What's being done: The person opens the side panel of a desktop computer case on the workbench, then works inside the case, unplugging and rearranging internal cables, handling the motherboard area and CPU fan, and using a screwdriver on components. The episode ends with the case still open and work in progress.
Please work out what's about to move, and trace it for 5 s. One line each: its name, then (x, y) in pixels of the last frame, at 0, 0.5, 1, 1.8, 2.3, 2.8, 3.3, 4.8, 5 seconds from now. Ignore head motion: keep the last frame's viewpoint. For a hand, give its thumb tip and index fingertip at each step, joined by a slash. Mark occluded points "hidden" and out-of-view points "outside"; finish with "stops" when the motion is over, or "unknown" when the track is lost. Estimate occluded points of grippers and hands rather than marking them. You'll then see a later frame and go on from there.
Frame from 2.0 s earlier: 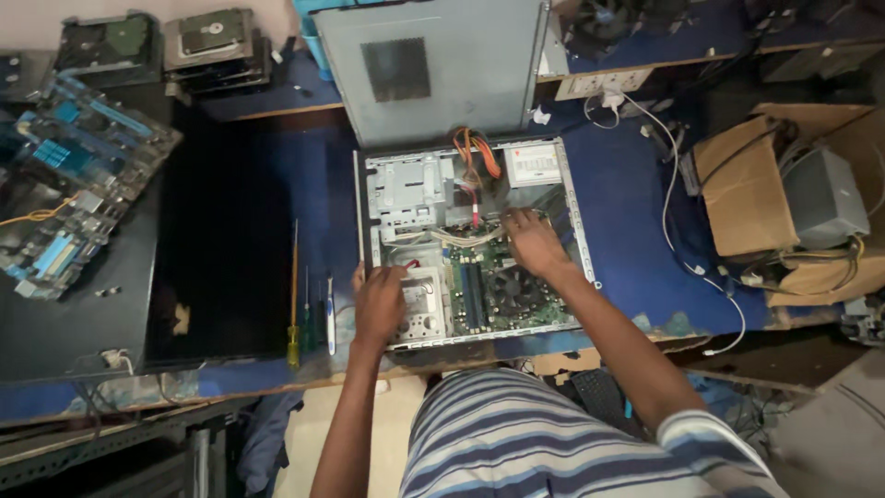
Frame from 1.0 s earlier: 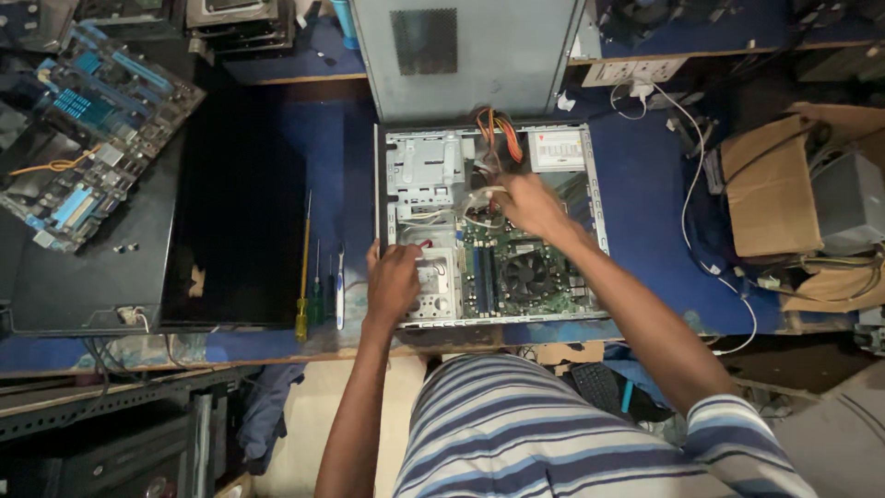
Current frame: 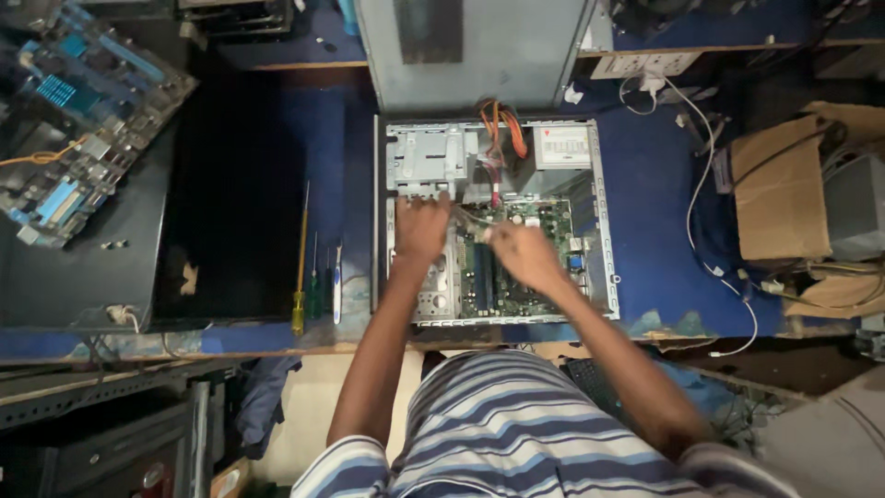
beige cable bundle: (467, 220) (471, 195) (408, 232) (351, 218) (347, 215) stops
thin grey cable: hidden hidden (483, 220) (483, 220) (483, 220) (477, 220) (483, 206) (459, 192) (457, 195)
left hand: (437, 218)/(440, 197) (426, 217)/(429, 202) (390, 188)/(387, 186) (346, 195)/(350, 218) (338, 202)/(348, 225) (391, 220)/(384, 236) (444, 234)/(440, 228) (457, 259)/(452, 252) (450, 251)/(452, 243)
right hand: (495, 239)/(491, 242) (507, 199)/(500, 201) (469, 288)/(465, 250) (543, 307)/(543, 303) (537, 303)/(539, 300) (502, 237)/(493, 214) (509, 214)/(516, 211) (462, 188)/(460, 183) (456, 200)/(456, 188)

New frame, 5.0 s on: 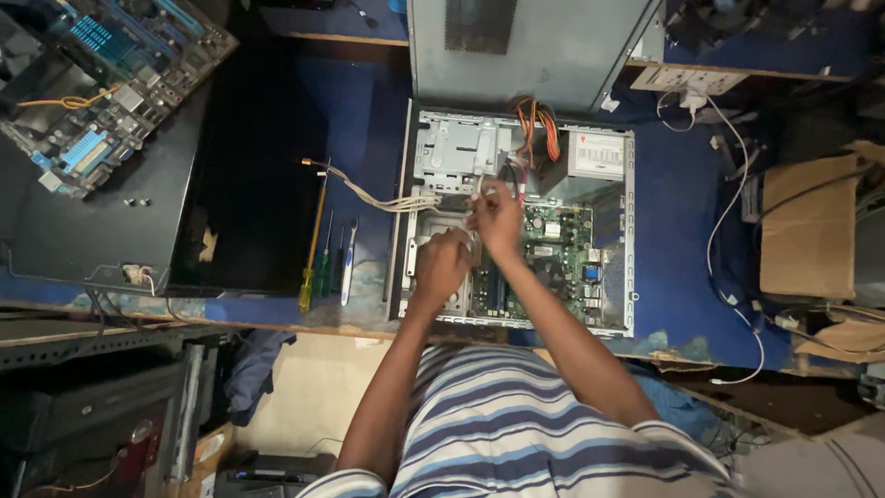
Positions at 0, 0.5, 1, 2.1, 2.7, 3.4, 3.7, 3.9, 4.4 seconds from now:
red SATA cable: (521, 191) (521, 191) (521, 191) (521, 191) (521, 191) (518, 193) (517, 195) (520, 193) (532, 206)
thin grey cable: (478, 190) (475, 196) hidden (477, 187) (477, 191) (458, 195) stops
left hand: (464, 246)/(466, 238) (465, 189)/(462, 182) (455, 184)/(452, 168) (453, 192)/(456, 181) (480, 230)/(492, 220) (454, 257)/(460, 250) (449, 256)/(459, 247) (452, 254)/(462, 245) (509, 251)/(518, 225)
right hand: (476, 194)/(478, 183) (483, 221)/(473, 205) (475, 221)/(471, 186) (522, 206)/(515, 193) (599, 247)/(604, 231) (509, 210)/(511, 201) (513, 210)/(512, 201) (514, 209)/(516, 197) (529, 234)/(532, 230)

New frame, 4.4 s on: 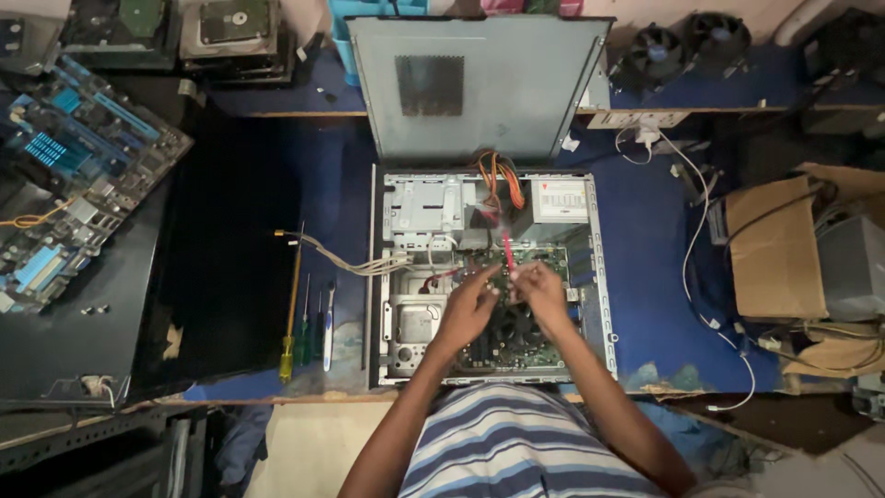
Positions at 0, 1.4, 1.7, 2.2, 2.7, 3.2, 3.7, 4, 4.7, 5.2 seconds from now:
red SATA cable: (507, 249) (486, 268) (492, 270) (544, 296) (694, 242) (656, 215) stops
left hand: (491, 294)/(496, 268) (482, 300)/(489, 292) (485, 303)/(492, 293) (492, 322)/(489, 303) (477, 339)/(479, 320) (476, 339)/(478, 322) (479, 357)/(478, 345) (486, 358)/(479, 348) stops
right hand: (509, 274)/(511, 269) (475, 217)/(469, 207) (489, 225)/(474, 202) (563, 254)/(560, 238) (745, 237)/(758, 236) (654, 259)/(666, 254) (464, 272)/(462, 266) (427, 282)/(426, 282) (407, 298)/(411, 292) (418, 291)/(417, 288)

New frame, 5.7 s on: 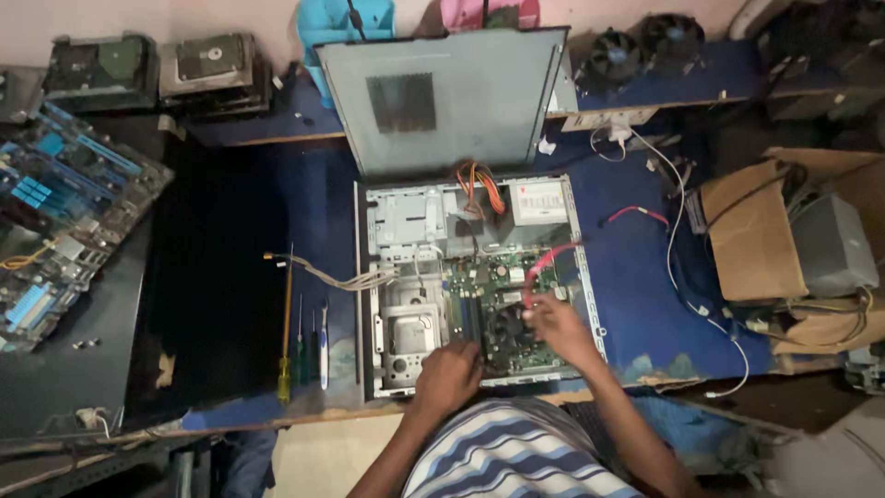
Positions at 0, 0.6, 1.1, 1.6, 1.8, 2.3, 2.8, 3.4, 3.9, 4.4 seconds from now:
red SATA cable: (542, 261) (643, 227) (613, 236) stops
right hand: (531, 317)/(524, 304) (636, 266)/(630, 267) (653, 294)/(649, 293) (470, 258)/(485, 262) (483, 241)/(487, 245) (475, 224)/(474, 216) (465, 197)/(465, 187) (462, 188)/(455, 183) (457, 185)/(459, 182) (464, 184)/(467, 168)

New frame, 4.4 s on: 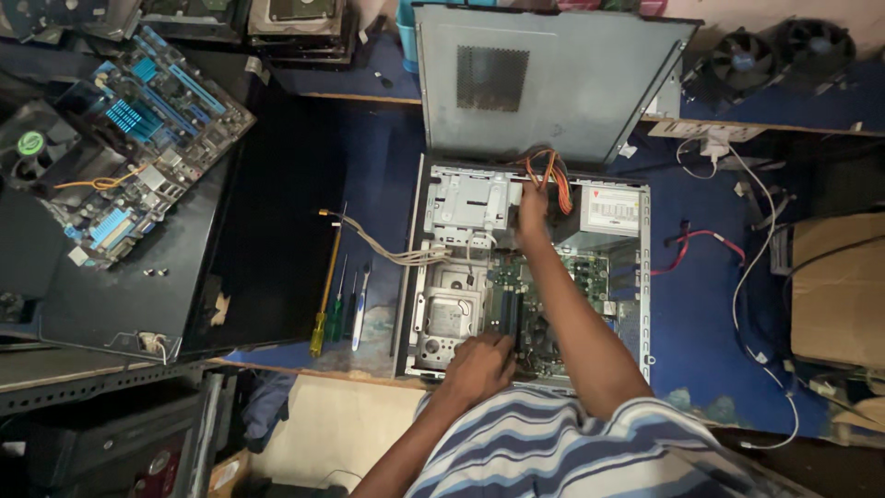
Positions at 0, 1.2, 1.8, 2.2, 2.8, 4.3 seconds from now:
right hand: (527, 172)/(534, 156) (503, 249)/(506, 249) (513, 242)/(512, 240) (530, 193)/(533, 197) (531, 180)/(528, 174) (514, 203)/(528, 179)

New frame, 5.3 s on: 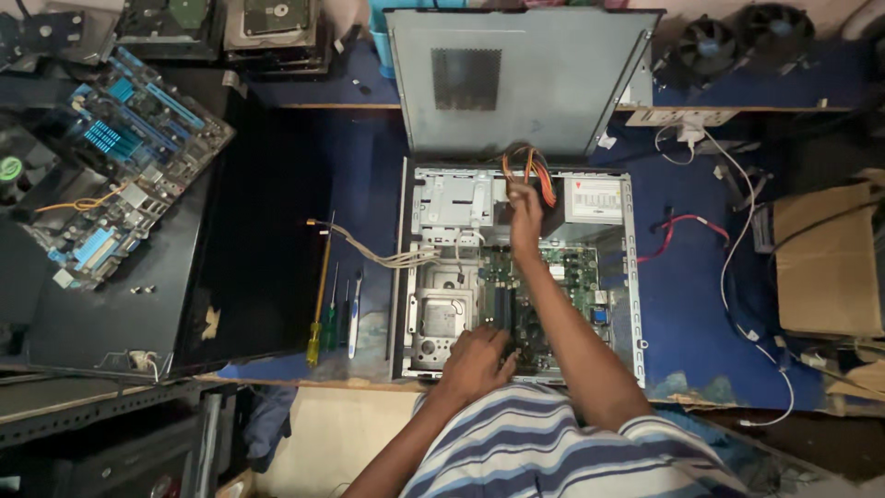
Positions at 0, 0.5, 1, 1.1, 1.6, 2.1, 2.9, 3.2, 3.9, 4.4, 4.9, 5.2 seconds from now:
left hand: (514, 358)/(502, 346) (511, 357)/(503, 343) (509, 363)/(502, 344) (510, 364)/(501, 346) (507, 352)/(501, 342) (517, 351)/(516, 335) (507, 350)/(515, 343) (508, 346)/(515, 330) (313, 325)/(310, 311) (338, 350)/(320, 331) (335, 344)/(314, 331) (336, 339)/(317, 325)
right hand: (516, 186)/(511, 181) (502, 203)/(503, 186) (506, 190)/(506, 188) (507, 188)/(505, 187) (544, 261)/(535, 257) (589, 297)/(584, 293) (585, 289)/(577, 288) (585, 288)/(576, 289) (584, 286)/(577, 288) (588, 287)/(579, 289) (599, 290)/(582, 292) (600, 290)/(582, 292)

